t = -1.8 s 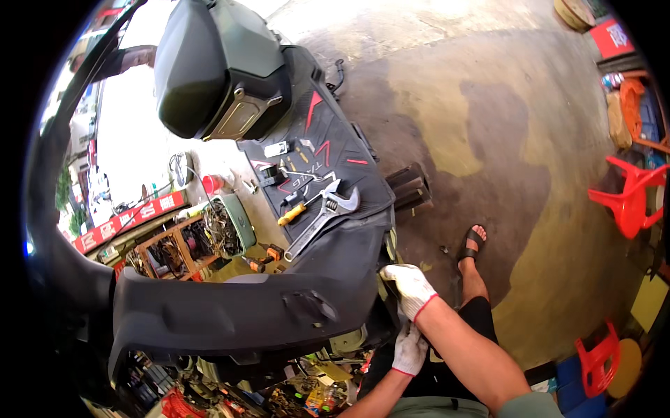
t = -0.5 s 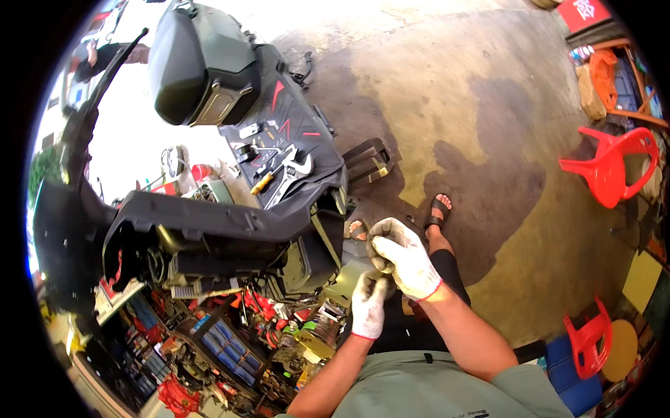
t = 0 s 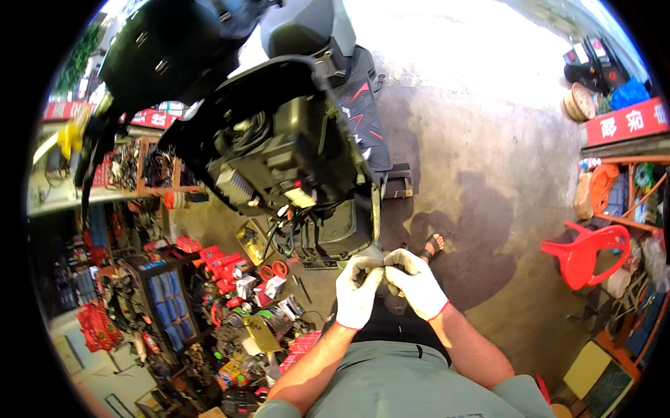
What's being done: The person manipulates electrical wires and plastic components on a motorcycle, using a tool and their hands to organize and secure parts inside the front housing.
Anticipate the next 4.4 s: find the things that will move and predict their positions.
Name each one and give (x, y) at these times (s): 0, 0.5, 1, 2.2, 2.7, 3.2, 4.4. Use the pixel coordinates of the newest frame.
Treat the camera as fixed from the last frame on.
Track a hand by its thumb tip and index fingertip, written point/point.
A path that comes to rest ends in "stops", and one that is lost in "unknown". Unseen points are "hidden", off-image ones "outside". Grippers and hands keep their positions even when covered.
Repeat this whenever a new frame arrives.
red-handled screwdriver: (439, 294) (428, 309) (435, 213) (416, 195) (412, 212) hidden (456, 254)
left hand: (378, 271)/(378, 265) (367, 263)/(364, 256) (385, 203)/(381, 201) (370, 210)/(369, 208) (370, 211)/(370, 208) (379, 213)/(375, 197) (375, 268)/(369, 265)
right hand: (387, 271)/(384, 265) (412, 244)/(414, 245) (388, 183)/(385, 172) (373, 178)/(372, 173) (374, 189)/(368, 184) (370, 194)/(366, 193) (412, 175)/(412, 176)

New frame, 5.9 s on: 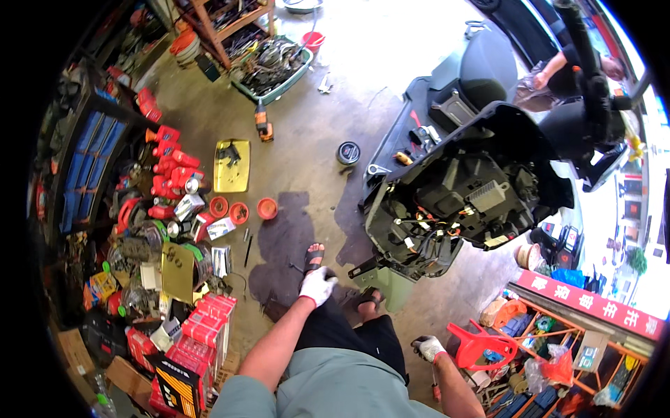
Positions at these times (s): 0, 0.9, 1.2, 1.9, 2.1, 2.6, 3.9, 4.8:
red-handled screwdriver: (434, 382) (399, 332) (399, 326) (378, 314) (375, 306) (383, 281) hidden (310, 137)
left hand: (336, 279)/(331, 275) (287, 265)/(272, 259) (267, 257)/(263, 255) (237, 203)/(236, 203) (232, 206)/(229, 206) (254, 206)/(254, 206) (358, 53)/(357, 56) (413, 90)/(413, 91)
right hand: (417, 340)/(415, 341) (393, 337)/(391, 338) (394, 337)/(391, 337) (366, 309)/(361, 309) (363, 299)/(358, 299) (371, 276)/(367, 278) (292, 193)/(288, 197) (304, 130)/(302, 134)

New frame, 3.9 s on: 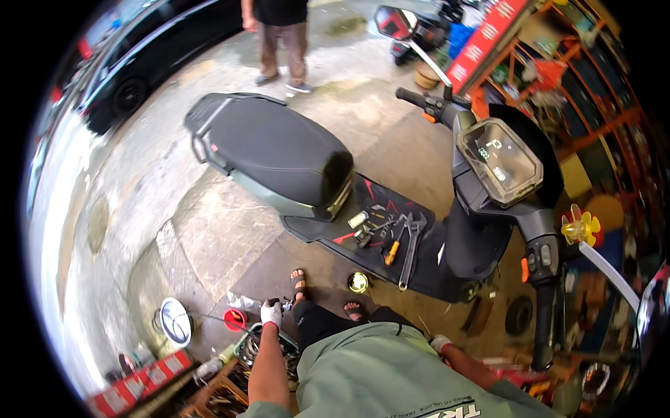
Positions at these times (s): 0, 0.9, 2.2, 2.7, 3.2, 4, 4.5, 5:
red-handled screwdriver: hidden (391, 346) (397, 238) (391, 232) stops
silver and black luggage hook: (357, 219) (357, 219) (362, 223) (347, 234) (358, 245) (386, 272) (392, 267) (388, 263)
left hand: (278, 303)/(279, 301) (317, 248)/(315, 246) (359, 231)/(356, 220) (344, 243)/(345, 228) (351, 254)/(361, 234) (374, 284)/(374, 271) (376, 272)/(388, 261) (382, 271)/(386, 259)
right hand: (429, 349)/(429, 349) (387, 352)/(387, 351) (394, 253)/(397, 240) (379, 235)/(379, 234) (365, 247)/(362, 244) (396, 268)/(393, 264) (412, 261)/(407, 259) (400, 257)/(401, 258)

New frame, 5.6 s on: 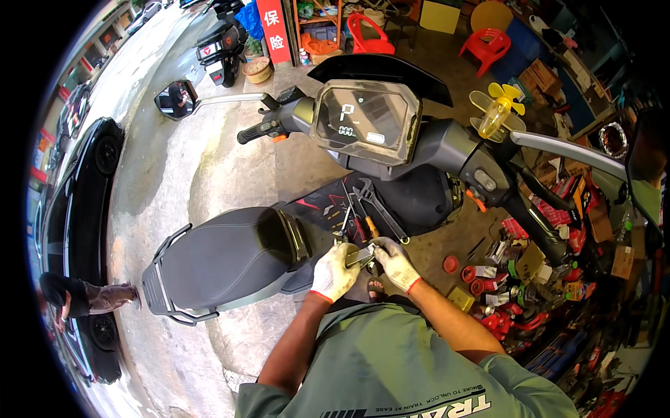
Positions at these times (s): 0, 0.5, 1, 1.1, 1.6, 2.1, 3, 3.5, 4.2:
silver and black luggage hook: (360, 256) (354, 251) (364, 260) (367, 260) (362, 246) (375, 224) hidden hidden hidden
left hand: (356, 263)/(354, 249) (347, 256)/(345, 245) (359, 262)/(359, 245) (362, 260)/(361, 244) (362, 246)/(360, 239) (364, 220)/(367, 212) (385, 192)/(381, 187) (394, 187)/(395, 184) (396, 179)/(393, 175)
right hand: (376, 248)/(371, 243) (370, 255)/(364, 241) (371, 269)/(369, 260) (372, 266)/(371, 259) (371, 252)/(365, 252) (381, 225)/(376, 222) (397, 195)/(390, 193) (399, 189)/(389, 187) (399, 182)/(388, 181)

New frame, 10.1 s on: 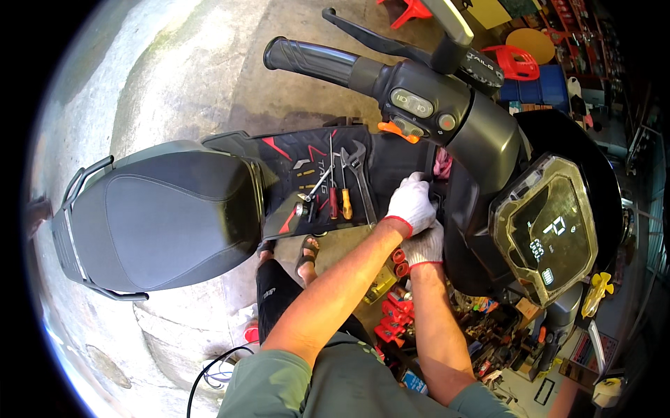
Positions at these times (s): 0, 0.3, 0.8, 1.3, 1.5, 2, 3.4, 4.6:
L-shaped metal socket wrench: (320, 183) (320, 183) (320, 183) (320, 183) (320, 183) (320, 183) (321, 187) (392, 301)
left hand: (435, 202)/(427, 187) (436, 199)/(428, 185) (434, 202)/(427, 191) (434, 210)/(427, 202) (432, 217)/(426, 209) (434, 215)/(427, 205) (438, 209)/(430, 201) (415, 191)/(416, 189)
right hand: (427, 207)/(417, 194) (427, 207)/(417, 194) (424, 210)/(416, 198) (419, 230)/(411, 218) (412, 248)/(404, 239) (403, 245)/(397, 238) (317, 188)/(321, 190) (389, 297)/(385, 299)

